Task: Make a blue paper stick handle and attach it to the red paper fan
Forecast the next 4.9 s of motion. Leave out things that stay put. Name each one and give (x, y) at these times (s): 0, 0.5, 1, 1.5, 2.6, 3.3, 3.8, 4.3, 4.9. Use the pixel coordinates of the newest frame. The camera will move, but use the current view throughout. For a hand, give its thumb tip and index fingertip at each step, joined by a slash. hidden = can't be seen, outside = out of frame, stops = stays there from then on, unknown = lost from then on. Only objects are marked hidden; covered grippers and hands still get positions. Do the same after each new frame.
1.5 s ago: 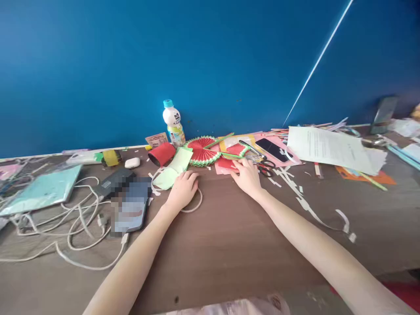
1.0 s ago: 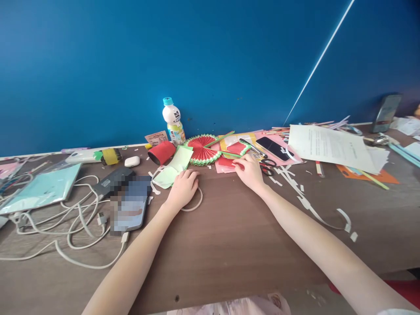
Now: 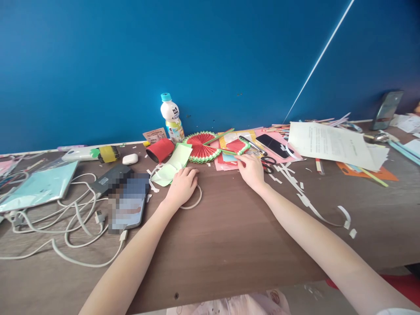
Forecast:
light blue paper sheet: (229, 157) (229, 158) (230, 155) (230, 153) (231, 152) (232, 152) (225, 156) (220, 191) (207, 191)
left hand: (195, 178)/(199, 174) (195, 178)/(199, 174) (195, 178)/(199, 174) (195, 178)/(199, 174) (219, 178)/(223, 174) (241, 172)/(238, 164) (210, 183)/(211, 169) (197, 198)/(201, 194) (191, 216)/(187, 225)
right hand: (240, 161)/(234, 158) (239, 163)/(233, 159) (242, 160)/(238, 164) (241, 158)/(237, 161) (239, 154)/(239, 158) (241, 152)/(244, 156) (244, 163)/(239, 165) (218, 218)/(216, 224) (243, 195)/(236, 181)

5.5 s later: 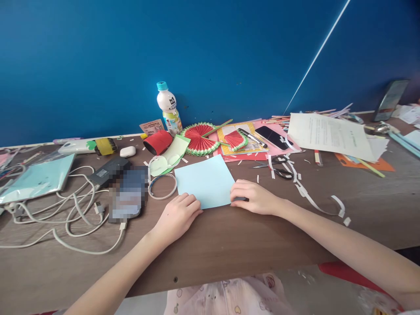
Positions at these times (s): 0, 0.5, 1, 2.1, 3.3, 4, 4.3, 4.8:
left hand: (200, 209)/(195, 216) (205, 207)/(202, 211) (203, 207)/(199, 213) (203, 209)/(199, 213) (203, 210)/(197, 212) (204, 211)/(198, 213) (203, 211)/(197, 213) (198, 211)/(193, 213)
right hand: (232, 203)/(233, 205) (231, 202)/(240, 203) (222, 203)/(236, 205) (221, 206)/(234, 206) (230, 205)/(238, 206) (232, 207)/(239, 201) (239, 206)/(243, 197) (246, 203)/(247, 196)

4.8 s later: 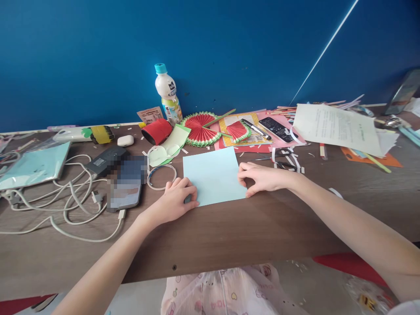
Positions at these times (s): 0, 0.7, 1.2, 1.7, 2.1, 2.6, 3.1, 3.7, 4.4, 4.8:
light blue paper sheet: (213, 177) (213, 177) (213, 176) (213, 176) (208, 170) (209, 164) (208, 164) (207, 163) (219, 123) (208, 145)
left hand: (198, 202)/(192, 204) (196, 202)/(192, 204) (195, 203)/(190, 204) (185, 209)/(204, 204) (192, 211)/(205, 200) (204, 196)/(204, 182) (204, 197)/(202, 181) (198, 180)/(196, 184) (183, 135)/(190, 137) (197, 170)/(199, 171)
right hand: (247, 195)/(248, 188) (247, 196)/(249, 188) (247, 196)/(249, 188) (246, 197)/(249, 188) (229, 201)/(216, 198) (210, 199)/(200, 182) (230, 191)/(220, 179) (228, 180)/(227, 177) (248, 125)/(236, 129) (228, 164)/(226, 169)

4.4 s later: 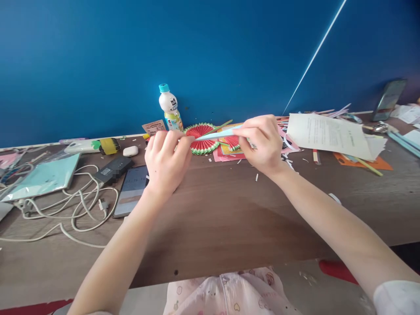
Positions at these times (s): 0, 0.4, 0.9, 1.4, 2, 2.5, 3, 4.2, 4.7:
light blue paper sheet: (215, 135) (207, 154) (206, 154) (206, 155) stops
left hand: (184, 146)/(190, 147) (198, 177)/(200, 178) (198, 176)/(199, 179) (197, 176)/(199, 176) (195, 178)/(198, 179) (197, 177)/(199, 178) (194, 177)/(198, 178) (206, 187)/(210, 181) (205, 186)/(209, 178)
right hand: (240, 136)/(230, 140) (226, 170)/(224, 175) (224, 171)/(228, 173) (225, 169)/(230, 172) (224, 171)/(232, 172) (225, 170)/(232, 169) (231, 168)/(237, 170) (222, 183)/(210, 176) (236, 173)/(232, 176)

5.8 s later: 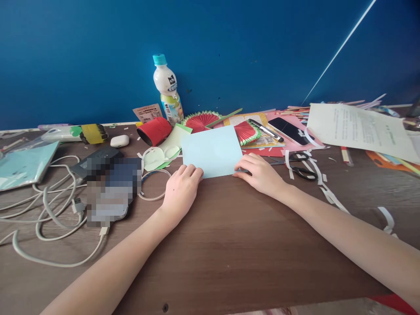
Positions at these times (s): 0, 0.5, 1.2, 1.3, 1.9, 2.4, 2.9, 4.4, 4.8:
left hand: (197, 176)/(198, 180) (195, 173)/(198, 177) (192, 174)/(203, 172) (193, 177)/(206, 177) (217, 186)/(218, 173) (216, 186)/(218, 174) (199, 180)/(200, 181) (203, 179)/(204, 174) (200, 172)/(201, 176)
right hand: (234, 173)/(236, 175) (235, 168)/(237, 173) (233, 168)/(241, 167) (233, 168)/(241, 167) (234, 167)/(229, 170) (232, 186)/(216, 173) (233, 179)/(220, 172) (252, 166)/(248, 174) (237, 170)/(237, 171)

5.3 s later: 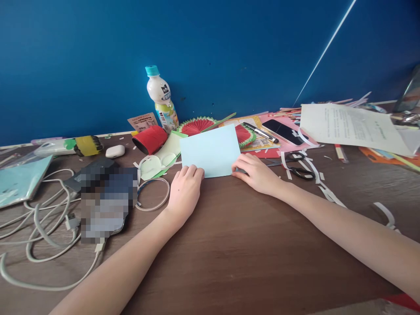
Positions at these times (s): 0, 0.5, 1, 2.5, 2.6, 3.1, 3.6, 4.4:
left hand: (196, 177)/(200, 181) (193, 176)/(201, 177) (194, 175)/(200, 178) (215, 190)/(211, 178) (213, 190)/(209, 177) (215, 191)/(207, 175) (197, 183)/(192, 191) (202, 175)/(203, 180)
right hand: (233, 172)/(234, 175) (232, 167)/(235, 171) (232, 169)/(236, 170) (225, 188)/(209, 176) (225, 188)/(209, 177) (238, 176)/(230, 175) (243, 172)/(243, 178) (228, 176)/(232, 176)

